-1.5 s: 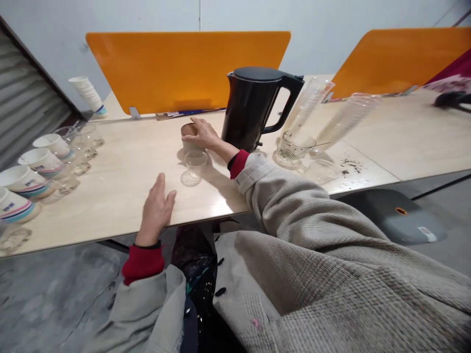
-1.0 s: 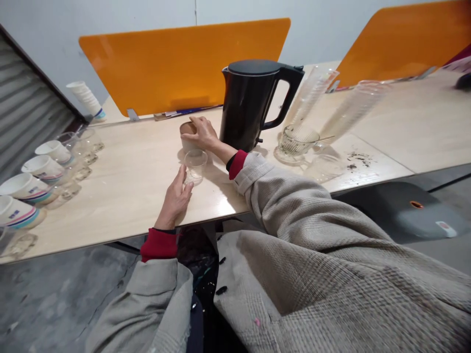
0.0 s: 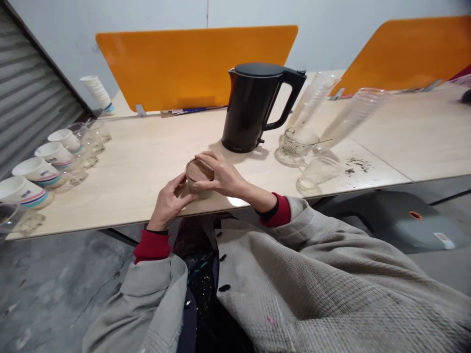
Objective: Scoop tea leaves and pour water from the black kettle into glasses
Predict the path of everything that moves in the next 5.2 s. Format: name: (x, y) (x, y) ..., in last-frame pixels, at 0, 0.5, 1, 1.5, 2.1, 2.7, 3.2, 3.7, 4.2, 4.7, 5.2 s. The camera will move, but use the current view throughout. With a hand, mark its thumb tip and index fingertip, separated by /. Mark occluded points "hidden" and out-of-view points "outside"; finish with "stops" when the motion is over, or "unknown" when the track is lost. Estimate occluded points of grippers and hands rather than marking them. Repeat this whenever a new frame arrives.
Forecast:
round wooden lid: (199, 171) (201, 172) (206, 160) (247, 163) stops
long golden spoon: (315, 144) (315, 144) (315, 144) (315, 144) (316, 139) (327, 121) (218, 174) (211, 173) (216, 158) (209, 152) (286, 118)
left hand: (199, 195)/(189, 172) (208, 195)/(191, 171) (205, 194)/(190, 170) (204, 192)/(189, 171) (203, 192)/(187, 169) (208, 195)/(190, 169) (207, 196)/(188, 170) (209, 197)/(189, 170) (208, 195)/(190, 169) stops
right hand: (189, 187)/(188, 158) (190, 187)/(193, 157) (197, 170)/(201, 146) (235, 168)/(245, 156) (317, 136)/(327, 135) (359, 129)/(348, 127) (227, 170)/(225, 175) (218, 165)/(218, 172) (230, 145)/(234, 153) (220, 145)/(219, 151) (313, 113)/(304, 121)

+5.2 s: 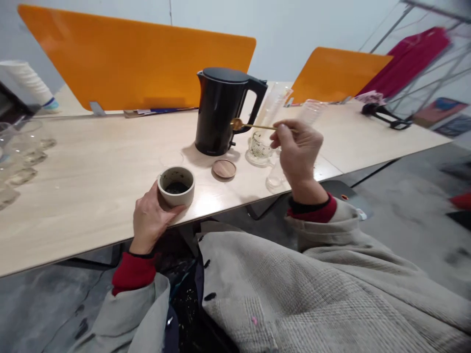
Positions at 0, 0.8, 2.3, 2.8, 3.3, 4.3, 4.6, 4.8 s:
beige ceramic tea canister: (177, 188) (176, 188) (176, 195) (178, 194) (200, 138) (168, 142) stops
round wooden lid: (224, 170) (224, 170) (175, 187) (179, 184) (206, 120) (167, 131) stops
long golden spoon: (255, 126) (275, 146) hidden hidden hidden hidden hidden hidden
left hand: (183, 202)/(162, 179) (184, 202)/(161, 179) (190, 208)/(169, 182) (185, 208)/(167, 182) (169, 203)/(172, 195) (170, 202)/(172, 197) (169, 201)/(170, 194) (167, 198)/(163, 183)
right hand: (276, 122)/(269, 128) (278, 140)/(283, 138) (167, 209)/(163, 174) (173, 209)/(165, 172) (192, 138)/(195, 105) (161, 145)/(158, 126) (159, 140)/(161, 121) (168, 128)/(171, 134)

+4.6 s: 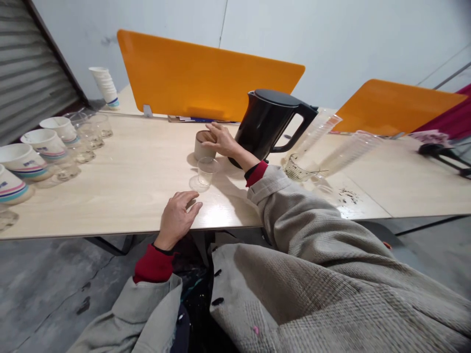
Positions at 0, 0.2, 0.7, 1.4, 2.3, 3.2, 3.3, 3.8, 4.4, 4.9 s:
left hand: (199, 202)/(200, 196) (198, 199)/(196, 185) (202, 201)/(195, 180) (205, 201)/(200, 182) (201, 199)/(200, 184) (201, 200)/(204, 185) (198, 198)/(199, 183) (198, 196)/(193, 182) stops
right hand: (198, 144)/(203, 127) (214, 135)/(211, 140) (211, 161)/(205, 159) (220, 161)/(211, 159) (231, 166)/(221, 173) (240, 180)/(231, 175) (240, 180)/(231, 175) (222, 195)/(223, 181) (221, 195)/(224, 181) unknown

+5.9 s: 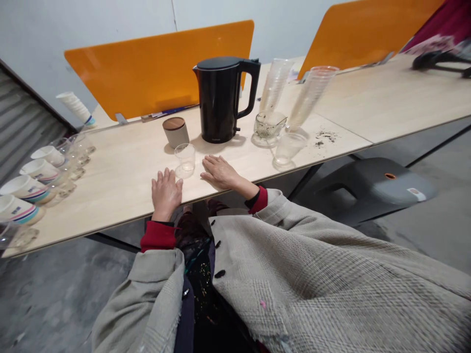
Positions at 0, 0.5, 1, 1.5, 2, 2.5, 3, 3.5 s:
black electric kettle: (219, 100) (219, 100) (219, 100) (219, 100) (219, 100) (219, 100) (217, 107) (235, 128)
left hand: (179, 181)/(172, 171) (178, 180)/(172, 171) (178, 180)/(172, 172) (179, 180)/(173, 171) (179, 180)/(172, 171) (178, 181)/(173, 172) (178, 181)/(173, 172) (186, 178)/(184, 168)
right hand: (200, 175)/(202, 163) (200, 175)/(202, 163) (200, 174)/(201, 163) (200, 175)/(201, 164) (202, 169)/(202, 157) (238, 89)/(254, 80) (239, 74)/(241, 89) (278, 103)/(268, 116)

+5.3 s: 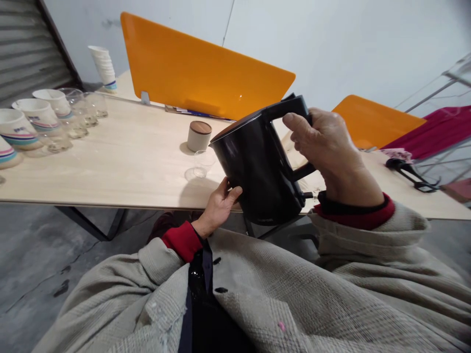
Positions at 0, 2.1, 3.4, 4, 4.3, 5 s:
black electric kettle: (258, 165) (258, 143) hidden (250, 121) stops
left hand: (245, 184)/(241, 175) (242, 192)/(237, 171) (186, 170)/(185, 169) (197, 171)/(192, 156) (198, 175)/(194, 159) (192, 177)/(188, 163)
right hand: (279, 115)/(296, 133) (305, 115)/(286, 125) unknown

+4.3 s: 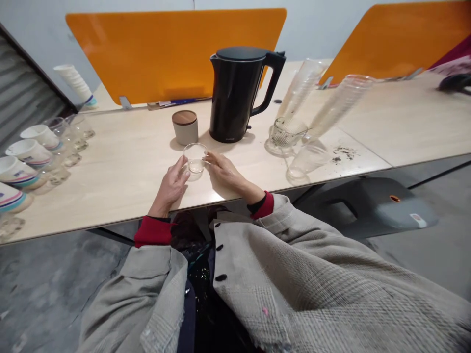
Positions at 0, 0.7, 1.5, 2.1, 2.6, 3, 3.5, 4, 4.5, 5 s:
left hand: (192, 172)/(185, 155) (188, 174)/(181, 161) (186, 176)/(181, 165) unknown

